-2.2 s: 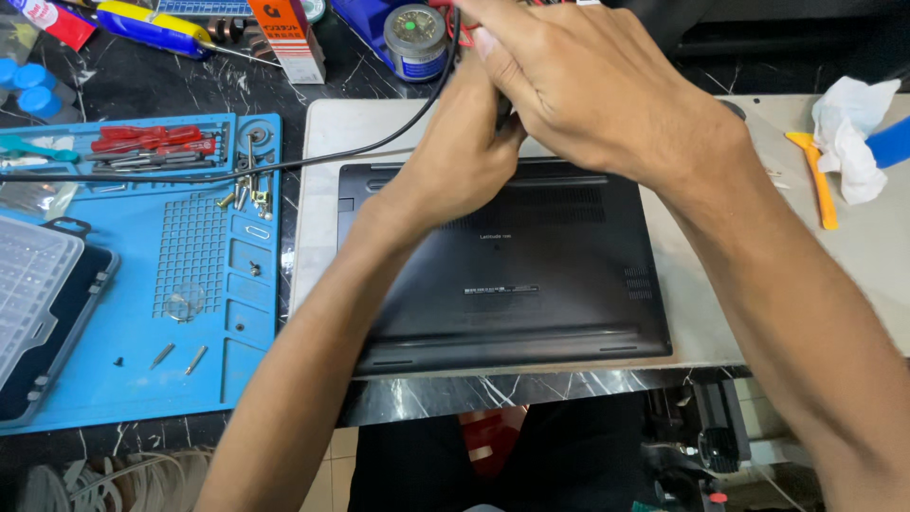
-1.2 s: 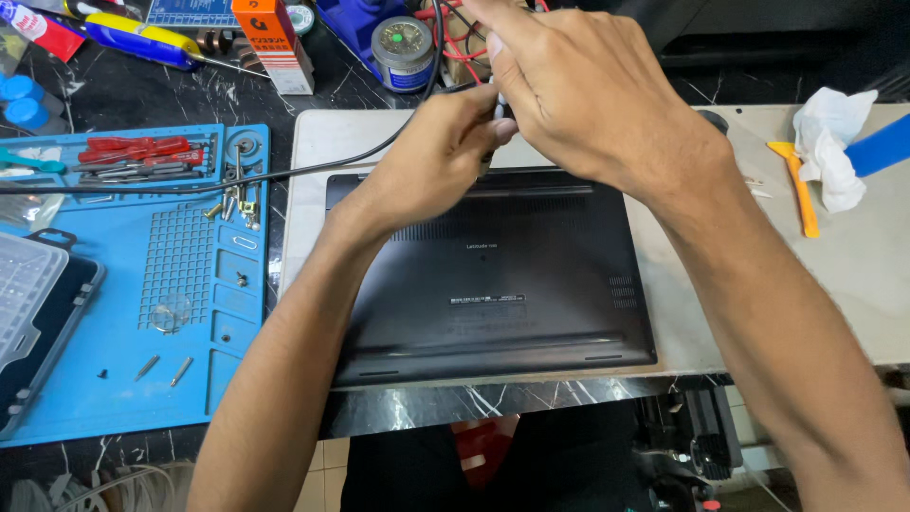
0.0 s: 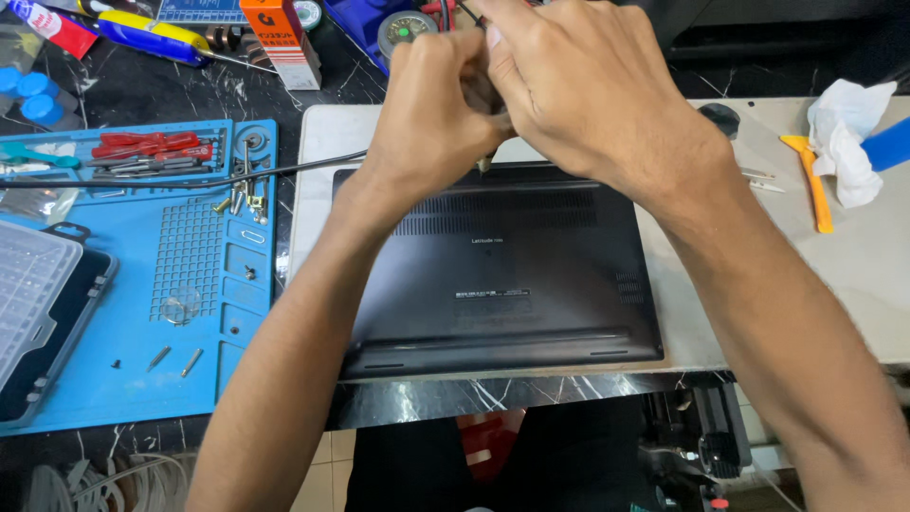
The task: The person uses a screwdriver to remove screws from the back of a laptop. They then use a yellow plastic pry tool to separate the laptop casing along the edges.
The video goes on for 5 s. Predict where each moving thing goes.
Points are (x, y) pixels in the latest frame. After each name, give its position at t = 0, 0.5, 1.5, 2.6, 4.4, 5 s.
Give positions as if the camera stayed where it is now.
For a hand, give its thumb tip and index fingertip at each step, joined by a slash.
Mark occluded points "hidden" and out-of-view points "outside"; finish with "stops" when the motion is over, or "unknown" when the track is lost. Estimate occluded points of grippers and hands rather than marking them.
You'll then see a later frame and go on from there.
black and silver screwdriver: (483, 97) (483, 104) (536, 99) (737, 108) (710, 75) (729, 78)
left hand: (515, 97)/(472, 99) (505, 88)/(505, 51) (437, 173)/(458, 141) (632, 218)/(622, 155) (677, 121)/(679, 113) (706, 101)/(732, 84)
right hand: (506, 40)/(479, 6) (481, 36)/(475, 13) (515, 93)/(537, 71) (720, 94)/(758, 84) (695, 87)/(706, 33) (731, 55)/(708, 44)

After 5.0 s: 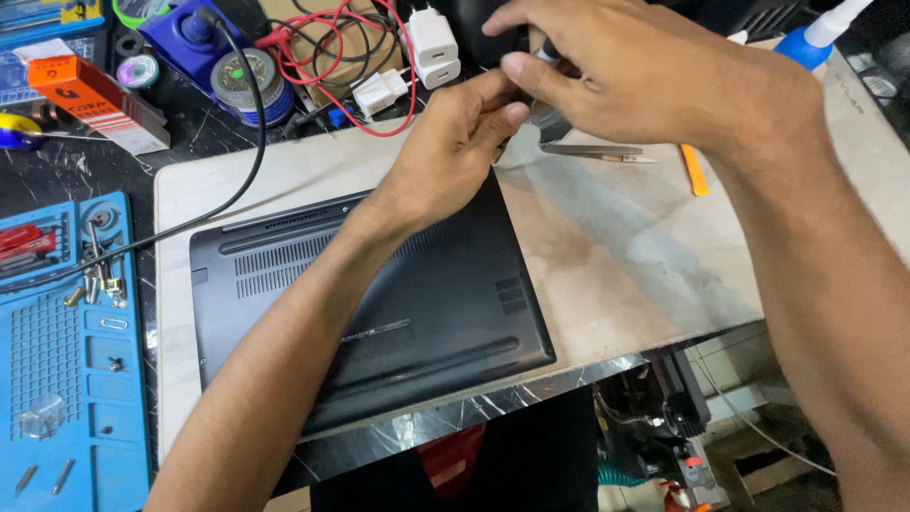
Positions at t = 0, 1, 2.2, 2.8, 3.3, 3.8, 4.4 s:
black and silver screwdriver: (535, 77) (509, 88) (501, 82) (516, 77) (504, 69) (500, 92) hidden
left hand: (521, 103)/(545, 80) (507, 112)/(524, 82) (517, 89)/(495, 63) (545, 107)/(525, 102) (515, 86)/(491, 76) (518, 104)/(498, 84) (499, 86)/(482, 60)
right hand: (519, 57)/(506, 46) (494, 22)/(489, 15) (497, 31)/(504, 42) (518, 8)/(530, 24) (497, 21)/(502, 19) (504, 18)/(513, 37) (497, 28)/(488, 30)

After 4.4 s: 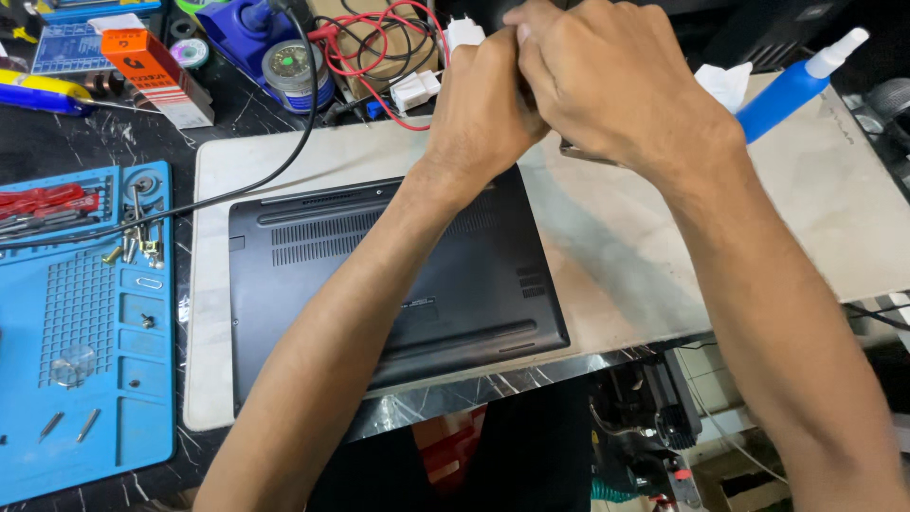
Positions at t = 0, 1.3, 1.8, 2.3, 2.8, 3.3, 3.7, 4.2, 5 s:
black and silver screwdriver: hidden (605, 106) (623, 222) (636, 247) stops
yellow plastic pry tool: (710, 181) (710, 181) (710, 181) (707, 152) (742, 208) (529, 290) (505, 215) (549, 210) outside
black laptop: (394, 280) (394, 280) (394, 280) (394, 280) (394, 280) (394, 280) (391, 286) (411, 299) outside
black laptop bottom cover: (394, 280) (394, 280) (394, 280) (394, 280) (394, 280) (394, 280) (391, 286) (411, 299) outside
left hand: (535, 87)/(520, 63) (517, 173)/(519, 151) (511, 159)/(501, 158) (636, 205)/(640, 192) (661, 205)/(687, 159) (401, 291)/(369, 259) (298, 245)/(216, 254) (274, 242)/(237, 280) outside/(409, 488)
right hand: (543, 33)/(531, 36) (609, 89)/(623, 72) (631, 239)/(638, 217) (689, 181)/(701, 165) (732, 202)/(724, 199) (524, 210)/(518, 280) (494, 210)/(512, 247) (488, 226)/(542, 235) outside

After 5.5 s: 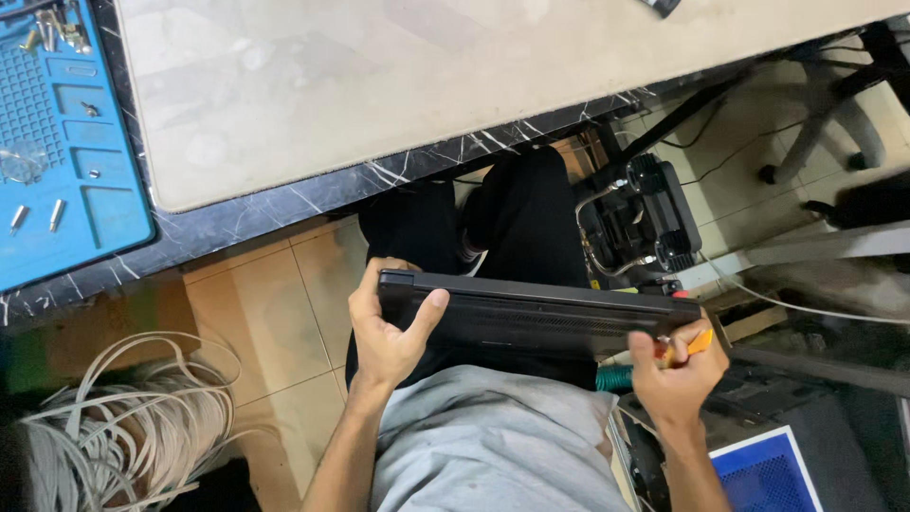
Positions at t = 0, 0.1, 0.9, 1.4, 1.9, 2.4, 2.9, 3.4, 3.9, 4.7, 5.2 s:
yellow plastic pry tool: (688, 347) (710, 345) (540, 306) (508, 261) (479, 293) (475, 278) (461, 261) (601, 269) (840, 248) (739, 290) outside
black laptop: (533, 316) (531, 316) (517, 325) (514, 321) (511, 311) (508, 311) (512, 305) (515, 301) (524, 304) (556, 311) (460, 104)
black laptop bottom cover: (529, 329) (526, 328) (511, 335) (504, 332) (501, 322) (498, 320) (504, 314) (510, 313) (521, 317) (556, 323) (459, 109)
left hand: (441, 290)/(417, 282) (446, 290)/(419, 284) (410, 261)/(431, 284) (402, 256)/(434, 288) (394, 254)/(427, 285) (391, 259)/(428, 287) (403, 264)/(428, 283) (402, 258)/(417, 278) (404, 265)/(420, 282) (440, 297)/(437, 268) (212, 18)/(165, 10)
right hand: (642, 333)/(678, 362) (719, 353)/(700, 364) (536, 304)/(478, 272) (465, 277)/(472, 268) (444, 291)/(451, 295) (438, 281)/(448, 288) (432, 274)/(435, 277) (566, 293)/(572, 282) (793, 266)/(760, 288) (718, 301)/(705, 282) outside

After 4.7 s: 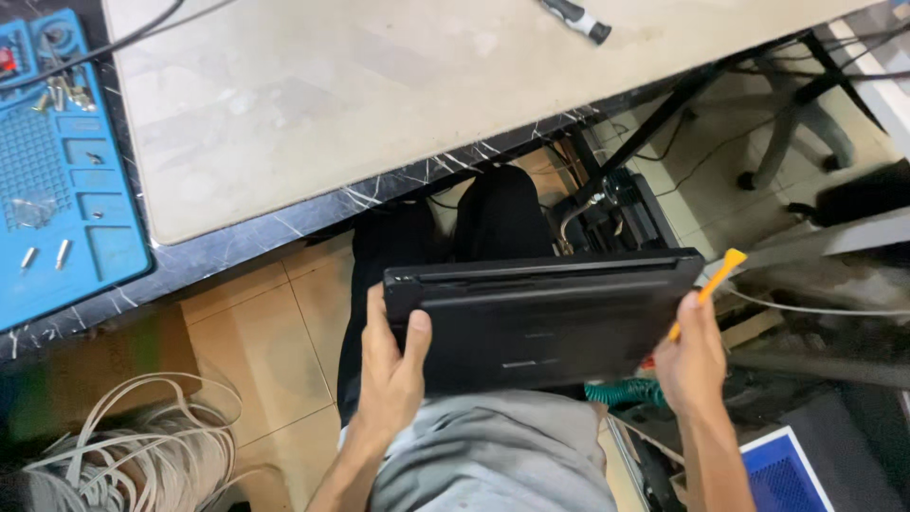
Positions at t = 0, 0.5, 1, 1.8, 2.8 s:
yellow plastic pry tool: (707, 290) outside outside outside outside
black laptop: (533, 321) (410, 137) (318, 57) (318, 69) (227, 34)
black laptop bottom cover: (533, 333) (409, 141) (316, 55) (311, 60) outside
left hand: (412, 311)/(411, 286) (188, 83)/(153, 78) outside/(119, 10) (155, 35)/(129, 44) (129, 25)/outside
right hand: (691, 303)/(677, 286) outside/(583, 0) outside outside outside

